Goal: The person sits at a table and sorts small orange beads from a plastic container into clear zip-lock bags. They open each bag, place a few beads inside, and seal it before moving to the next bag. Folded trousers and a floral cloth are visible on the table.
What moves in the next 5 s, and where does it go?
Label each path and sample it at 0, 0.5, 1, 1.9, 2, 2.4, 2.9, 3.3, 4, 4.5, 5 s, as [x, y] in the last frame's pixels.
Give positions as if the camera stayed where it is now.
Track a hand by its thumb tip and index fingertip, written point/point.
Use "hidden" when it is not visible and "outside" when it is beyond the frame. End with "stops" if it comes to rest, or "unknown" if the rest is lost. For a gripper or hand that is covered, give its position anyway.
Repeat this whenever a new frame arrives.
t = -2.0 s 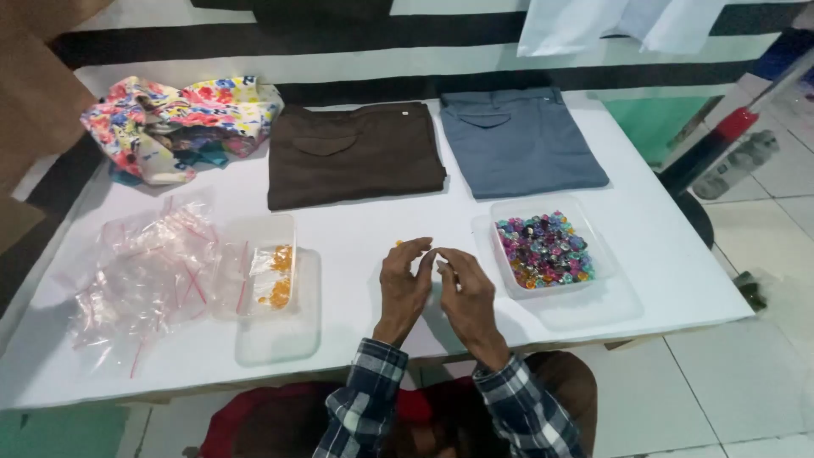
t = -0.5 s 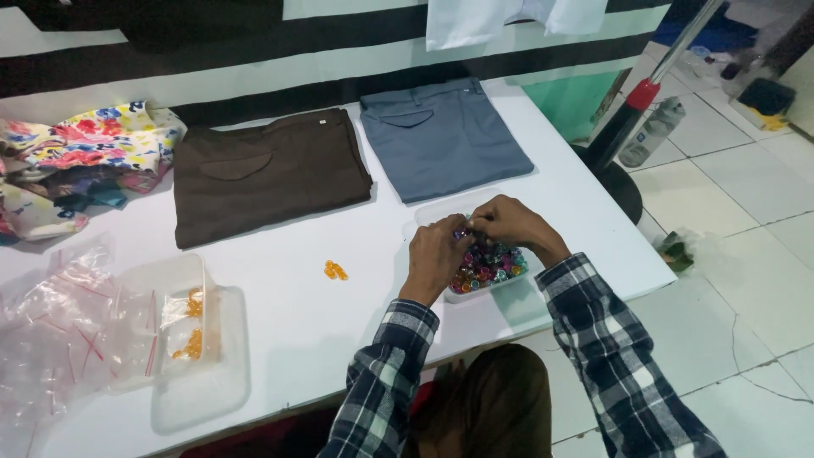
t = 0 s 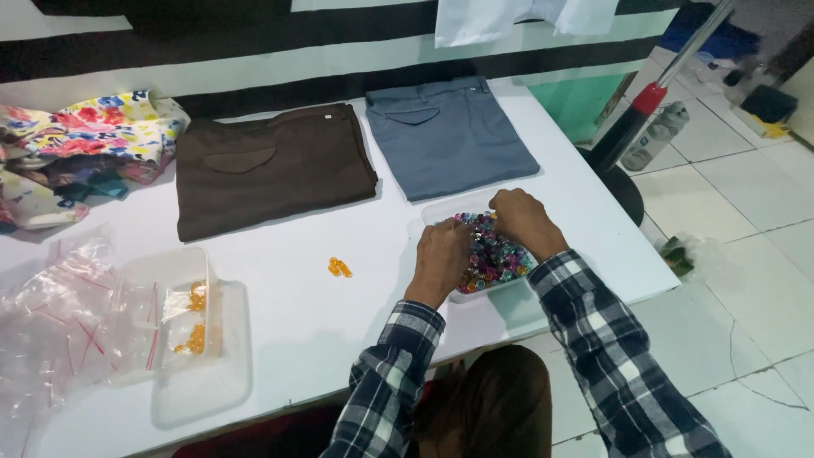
right hand: [498, 226]/[494, 214] [486, 231]/[485, 229] [481, 233]/[474, 228] [478, 229]/[473, 229] [479, 232]/[474, 230] [472, 235]/[468, 236] [475, 232]/[468, 235] [498, 218]/[492, 219] [493, 243]/[482, 239] [492, 241]/[477, 235] [504, 221]/[497, 217]

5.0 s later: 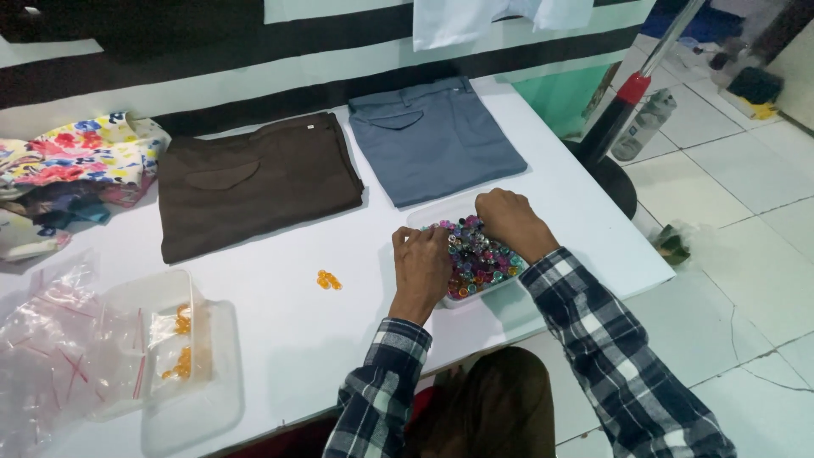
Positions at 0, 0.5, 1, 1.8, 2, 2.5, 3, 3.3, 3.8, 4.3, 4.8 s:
left hand: [439, 244]/[446, 239] [439, 245]/[445, 239] [437, 245]/[444, 241] [442, 237]/[446, 233] [431, 244]/[430, 236] [328, 307]/[330, 300] [323, 306]/[315, 291] [322, 303]/[316, 289] [323, 300]/[318, 287] [327, 302]/[317, 288] [287, 354]/[279, 338]
right hand: [491, 222]/[484, 218] [480, 219]/[482, 216] [471, 213]/[468, 212] [457, 240]/[448, 226] [437, 246]/[434, 235] [337, 307]/[335, 298] [337, 301]/[342, 278] [336, 299]/[339, 275] [335, 298]/[338, 277] [331, 301]/[336, 278] [302, 323]/[301, 310]

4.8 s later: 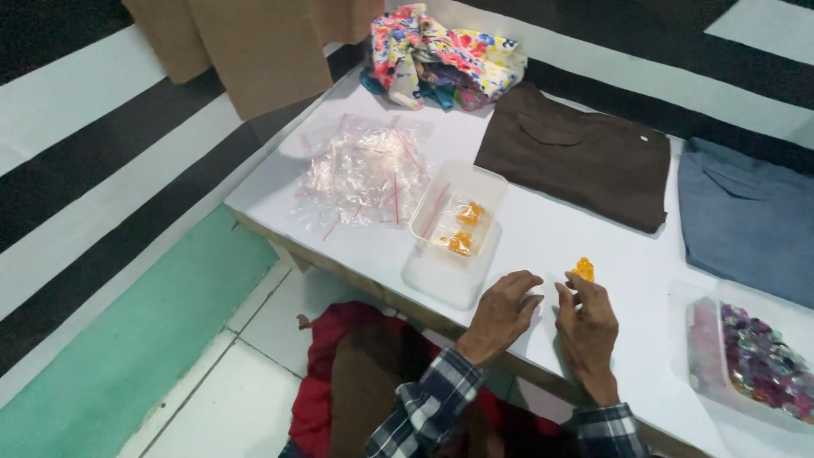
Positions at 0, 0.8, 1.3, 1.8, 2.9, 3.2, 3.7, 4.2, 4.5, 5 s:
small clear zip-lock bag: hidden hidden [353, 210] [370, 244] [578, 270] [573, 263] [574, 251] [578, 256] [577, 253] [583, 243]
left hand: [539, 299]/[543, 283] [350, 205]/[352, 195] [340, 200]/[346, 192] [354, 227]/[352, 230] [563, 251]/[567, 250] [575, 263]/[565, 247] [584, 285]/[593, 278] [587, 274]/[591, 239] [586, 282]/[589, 280] [589, 279]/[594, 273]
right hand: [561, 286]/[568, 277] [368, 228]/[368, 199] [367, 217]/[359, 193] [396, 243]/[394, 235] [607, 275]/[602, 269] [585, 274]/[581, 269] [592, 274]/[588, 274] [585, 282]/[579, 276] [586, 282]/[588, 271] [593, 272]/[602, 257]

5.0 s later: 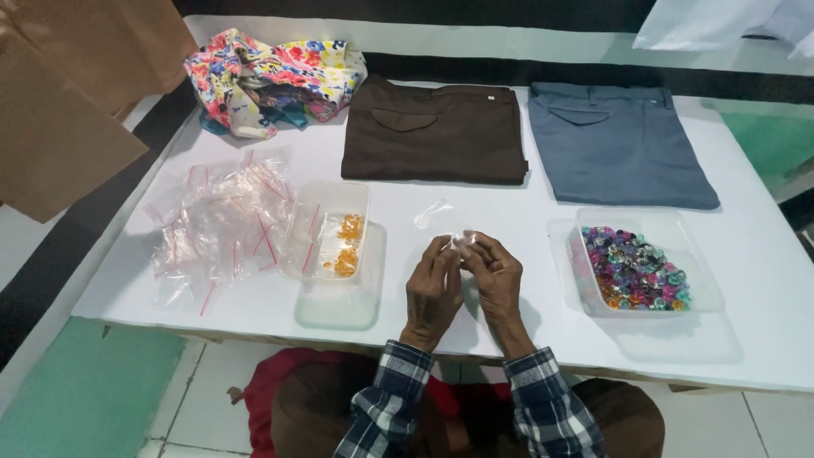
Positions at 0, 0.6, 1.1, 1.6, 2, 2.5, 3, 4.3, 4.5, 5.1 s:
small clear zip-lock bag: [443, 223] [449, 235] [456, 248] [458, 241] [461, 233] [460, 243] [460, 243] [439, 235] stops
left hand: [459, 255]/[459, 249] [442, 249]/[446, 243] [455, 252]/[453, 251] [445, 244]/[451, 239] [440, 238]/[449, 239] [438, 240]/[447, 237] [444, 246]/[454, 237] [429, 228]/[436, 217] [432, 229]/[439, 219] [432, 231]/[439, 223]
right hand: [461, 247]/[466, 228] [454, 243]/[456, 233] [460, 246]/[457, 240] [471, 251]/[465, 224] [477, 260]/[452, 244] [473, 263]/[459, 259] [468, 261]/[457, 254] [478, 260]/[476, 245] [480, 262]/[479, 242] [491, 271]/[485, 261]

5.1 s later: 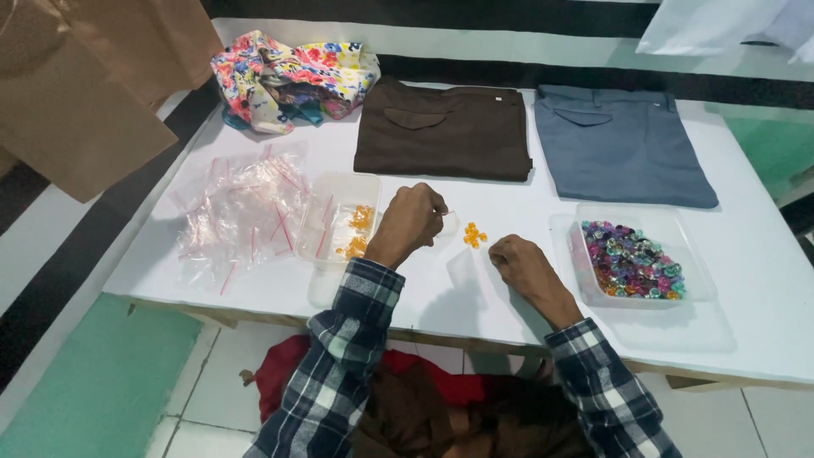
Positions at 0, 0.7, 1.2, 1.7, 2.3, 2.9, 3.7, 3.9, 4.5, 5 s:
small bunch of orange beads: [474, 235] [474, 235] [474, 235] [474, 235] [474, 235] [474, 235] [474, 235] [474, 235] [445, 256] [430, 250]
left hand: [438, 218]/[445, 212] [451, 214]/[454, 219] [459, 216]/[465, 215] [455, 214]/[461, 210] [437, 206]/[436, 216] [456, 213]/[452, 227] [433, 210]/[433, 220] [432, 212]/[429, 219] [446, 220]/[440, 219] [434, 216]/[433, 216]
right hand: [494, 261]/[488, 252] [465, 221]/[454, 210] [464, 225]/[459, 215] [464, 229]/[464, 225] [480, 243]/[481, 236] [464, 233]/[454, 224] [472, 253]/[472, 246] [463, 250]/[461, 241] [454, 228]/[454, 214] [477, 222]/[472, 215]

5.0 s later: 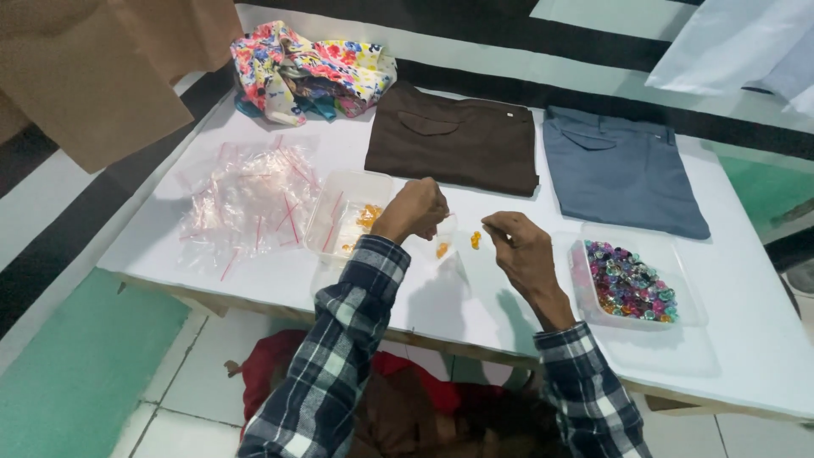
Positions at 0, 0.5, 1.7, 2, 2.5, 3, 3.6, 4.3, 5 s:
small clear zip-lock bag: [444, 237] [440, 235] [448, 243] [444, 242] [448, 247] [464, 251] [491, 243] [492, 251] [453, 228]
small bunch of orange beads: [441, 251] [439, 248] [446, 255] [444, 256] [447, 257] [464, 267] [492, 256] [496, 263] [452, 242]
left hand: [448, 217]/[446, 217] [441, 214]/[442, 219] [449, 222]/[451, 224] [449, 223]/[447, 224] [452, 225]/[451, 223] [466, 225]/[472, 208] [493, 236]/[483, 221] [492, 238]/[494, 232] [449, 208]/[448, 206]
right hand: [489, 227]/[485, 220] [474, 248]/[475, 239] [489, 224]/[488, 216] [475, 238]/[474, 234] [457, 235]/[455, 228] [483, 248]/[481, 239] [514, 243]/[515, 225] [499, 239]/[492, 235] [461, 242]/[459, 228]

